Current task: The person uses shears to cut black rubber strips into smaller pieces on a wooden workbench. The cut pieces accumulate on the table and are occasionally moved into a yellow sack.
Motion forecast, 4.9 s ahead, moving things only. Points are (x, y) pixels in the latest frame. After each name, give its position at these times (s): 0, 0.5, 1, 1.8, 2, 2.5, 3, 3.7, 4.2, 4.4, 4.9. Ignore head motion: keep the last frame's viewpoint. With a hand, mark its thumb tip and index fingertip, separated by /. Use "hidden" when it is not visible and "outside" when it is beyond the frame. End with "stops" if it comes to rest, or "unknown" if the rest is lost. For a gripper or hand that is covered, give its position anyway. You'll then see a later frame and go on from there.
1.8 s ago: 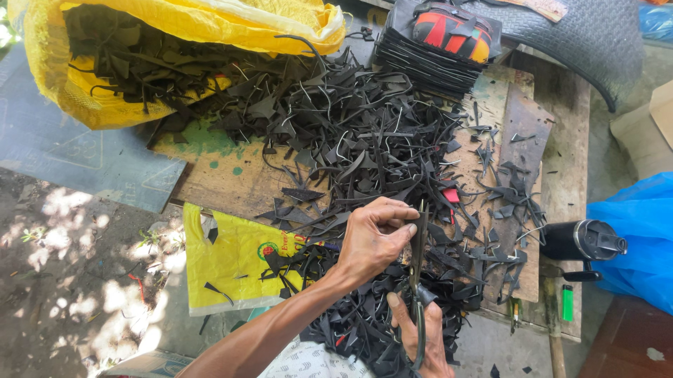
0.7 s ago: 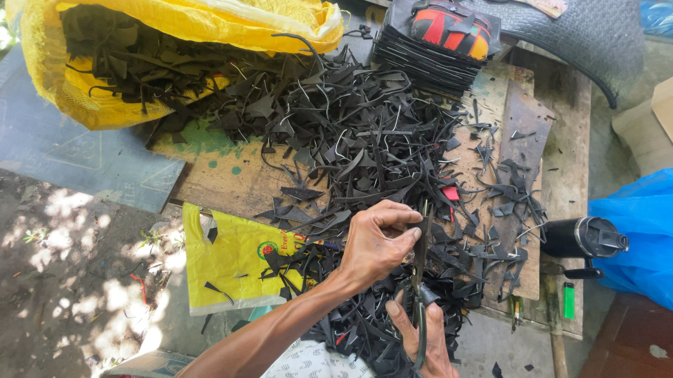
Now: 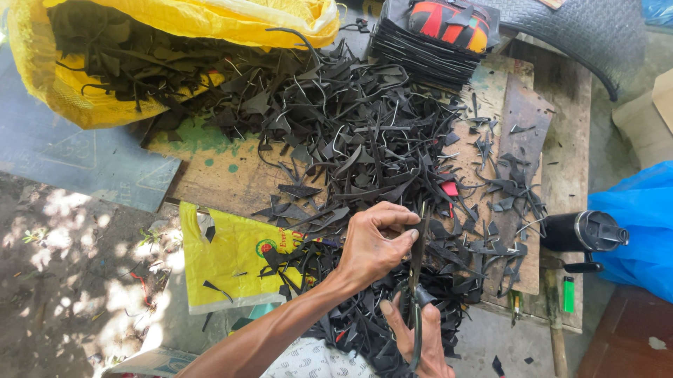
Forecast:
large metal shears: (414, 283) (413, 289) (413, 287) (413, 283) (414, 280) (424, 284) (413, 284) (429, 287) (439, 289) (437, 292) (466, 286)
small black rubber piece: (419, 231) (419, 238) (416, 233) (410, 220) (411, 225) (395, 221) (399, 202) hidden hidden hidden hidden
heap of black rubber scraps: (376, 144) (376, 144) (376, 144) (376, 144) (376, 144) (376, 144) (376, 144) (376, 144) (392, 135) (394, 141) (395, 157)
left hand: (414, 235)/(417, 221) (415, 241)/(417, 228) (417, 244)/(408, 215) (411, 223)/(411, 208) (411, 229)/(405, 219) (402, 231)/(401, 210) (395, 220)/(389, 192) (339, 95)/(328, 66) (399, 186)/(408, 133) (388, 169)/(391, 131) (325, 182)/(308, 151)
right hand: (385, 306)/(395, 309) (391, 302)/(392, 313) (393, 299)/(395, 321) (387, 307)/(396, 302) (389, 304)/(395, 301) (404, 298)/(405, 320) (393, 299)/(401, 317) (409, 298)/(415, 319) (415, 295)/(416, 307) (421, 290)/(421, 300) (444, 296)/(442, 302)

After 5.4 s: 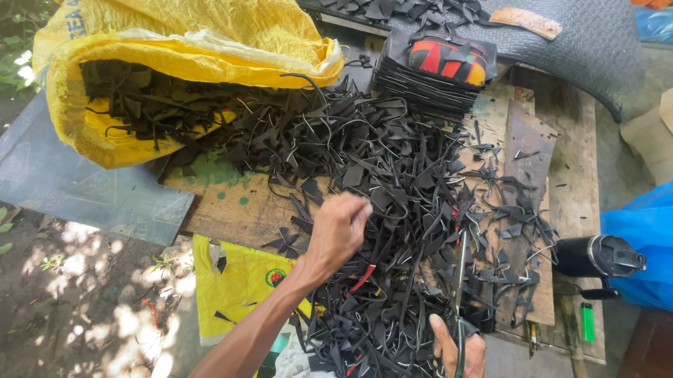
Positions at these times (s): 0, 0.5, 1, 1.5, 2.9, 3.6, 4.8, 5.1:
large metal shears: (457, 307) (454, 306) (441, 318) (413, 313) (420, 303) (424, 305) (436, 316) (431, 312)
small black rubber piece: hidden (379, 193) (392, 223) (395, 242) (408, 241) (397, 231) hidden hidden
small black rubber piece: hidden hidden (344, 175) (344, 175) (344, 175) (344, 175) (345, 174) (368, 190)
left hand: (368, 214)/(366, 208) (381, 202)/(379, 193) (383, 222)/(386, 205) (395, 245)/(392, 232) (401, 240)/(396, 236) (396, 241)/(394, 229) (351, 180)/(342, 165) (357, 194)/(356, 183)
right hand: (437, 322)/(438, 340) (433, 318)/(440, 341) (417, 335)/(423, 347) (389, 345)/(399, 332) (400, 335)/(401, 322) (404, 323)/(408, 342) (418, 333)/(420, 343) (415, 332)/(412, 338)

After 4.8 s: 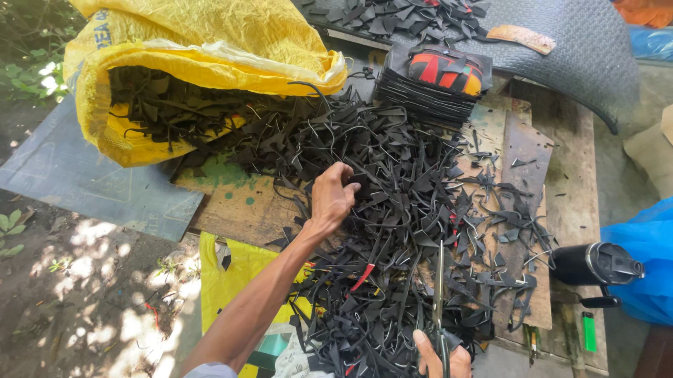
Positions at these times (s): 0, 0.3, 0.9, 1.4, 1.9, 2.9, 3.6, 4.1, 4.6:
large metal shears: (439, 319) (433, 314) (407, 301) (412, 294) (414, 299) (418, 306) (410, 299) (410, 300) (412, 304)
small black rubber piece: (351, 178) (373, 193) (394, 224) (405, 238) (407, 245) (386, 229) (400, 237) (402, 248) (406, 251)
left hand: (357, 185)/(349, 170) (362, 197)/(362, 186) (391, 228)/(396, 213) (402, 242)/(406, 229) (403, 251)/(407, 236) (392, 238)/(395, 218) (397, 246)/(401, 225) (397, 258)/(405, 235) (400, 259)/(404, 237)
right hand: (421, 336)/(422, 347) (417, 332)/(414, 339) (387, 331)/(392, 318) (382, 321)/(393, 308) (398, 324)/(395, 321) (400, 321)/(403, 343) (382, 328)/(391, 316) (386, 326)/(393, 324) (396, 325)/(397, 325)

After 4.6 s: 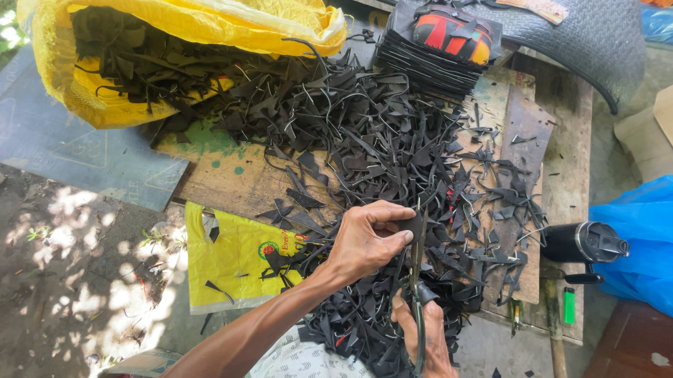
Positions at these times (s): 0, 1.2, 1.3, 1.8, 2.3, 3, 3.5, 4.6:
large metal shears: (414, 280) (439, 281) (451, 279) (452, 282) (445, 286) (445, 284) (431, 281) (434, 272)
small black rubber piece: (413, 228) (401, 241) hidden hidden hidden hidden hidden hidden
small black rubber piece: hidden hidden hidden hidden (446, 156) (407, 163) (404, 183) (421, 211)
left hand: (407, 237)/(412, 214) (398, 255)/(400, 240) (372, 284)/(384, 276) (442, 152)/(437, 138) (441, 149)/(438, 135) (400, 171)/(396, 167) (402, 185)/(401, 178) (418, 215)/(420, 203)
right hand: (397, 301)/(397, 301) (417, 293)/(415, 312) (433, 292)/(430, 309) (434, 298)/(431, 313) (430, 300)/(427, 312) (425, 297)/(427, 312) (405, 320)/(408, 297) (413, 285)/(411, 301)

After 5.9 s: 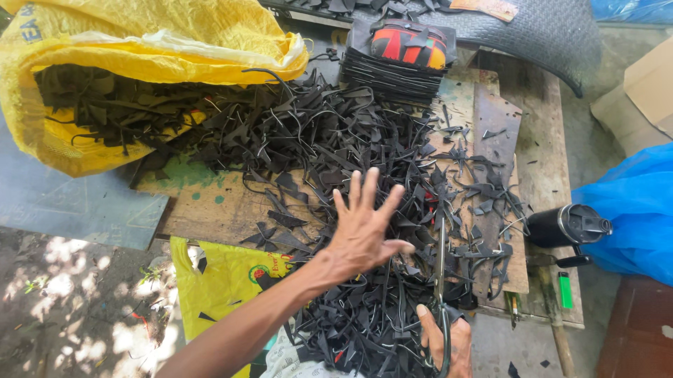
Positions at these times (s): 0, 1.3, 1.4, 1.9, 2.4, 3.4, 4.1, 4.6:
large metal shears: (440, 296) (456, 299) (452, 297) (444, 295) (452, 298) (455, 307) (455, 303) (445, 274)
heap of black rubber scraps: (368, 166) (379, 183) (380, 180) (378, 180) (377, 187) (370, 170) stops
left hand: (414, 249)/(399, 186) (369, 259)/(363, 230) (375, 266)/(369, 235) (403, 258)/(385, 213) (360, 230)/(347, 202) (394, 246)/(404, 234) (387, 227)/(387, 225) (377, 230)/(379, 222)
right hand: (424, 312)/(426, 330) (438, 315)/(439, 323) (434, 319)/(433, 320) (426, 310)/(430, 330) (431, 313)/(433, 324) (435, 321)/(434, 334) (439, 335)/(428, 322) (424, 291)/(423, 302)

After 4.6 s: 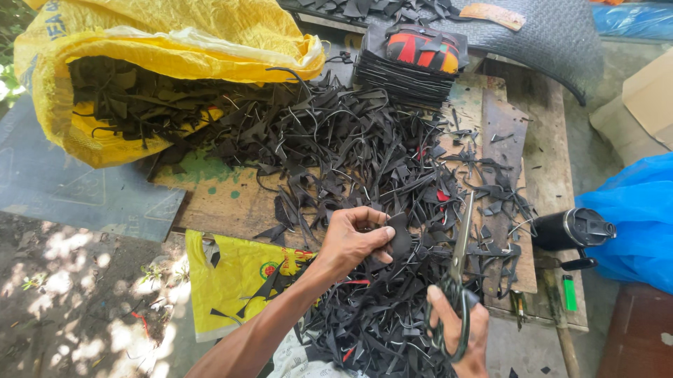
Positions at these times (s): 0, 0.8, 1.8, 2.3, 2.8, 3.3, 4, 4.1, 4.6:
large metal shears: (454, 275) (458, 232) (415, 281) (414, 293) (405, 286) (409, 279) (411, 284) stops
small black rubber piece: (399, 235) (416, 238) (394, 211) (388, 207) (393, 211) (400, 218) (401, 223) stops
left hand: (390, 230)/(392, 223) (408, 251)/(397, 216) (397, 217)/(389, 214) (379, 214)/(370, 190) (391, 221)/(392, 197) (396, 229)/(400, 204) (396, 235)/(402, 209) stops
right hand: (434, 292)/(432, 302) (428, 252)/(429, 250) (399, 300)/(399, 310) (396, 308)/(402, 328) (383, 318)/(389, 305) (382, 307)/(392, 298) (396, 304)/(395, 306) (398, 306)/(396, 309) (397, 306)/(401, 326)

